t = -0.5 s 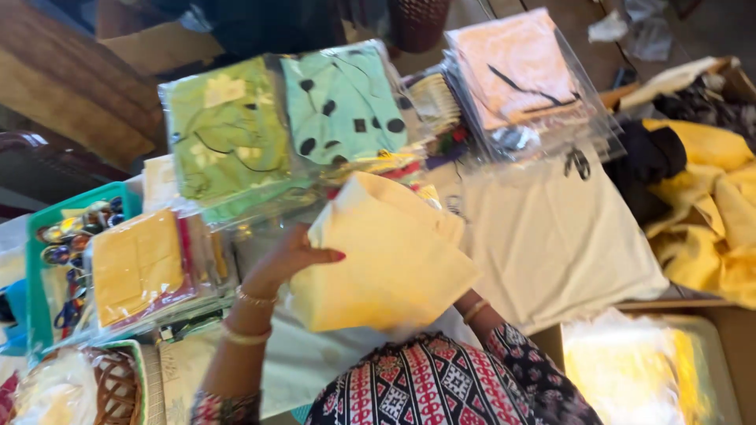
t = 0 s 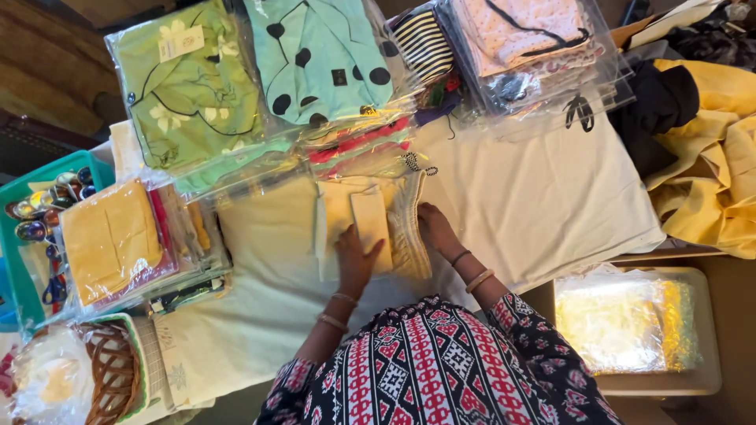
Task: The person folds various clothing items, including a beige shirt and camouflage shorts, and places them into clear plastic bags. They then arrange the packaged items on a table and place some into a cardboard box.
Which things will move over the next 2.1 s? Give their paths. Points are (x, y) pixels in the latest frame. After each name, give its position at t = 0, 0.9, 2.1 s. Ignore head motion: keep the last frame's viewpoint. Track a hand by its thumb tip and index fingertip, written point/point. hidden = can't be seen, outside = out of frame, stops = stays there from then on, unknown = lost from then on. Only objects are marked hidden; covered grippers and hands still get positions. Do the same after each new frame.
left hand: (384, 242)/(352, 223) (288, 279)/(275, 267) (320, 278)/(299, 264)
right hand: (414, 220)/(409, 212) (469, 193)/(476, 161) (360, 237)/(363, 202)

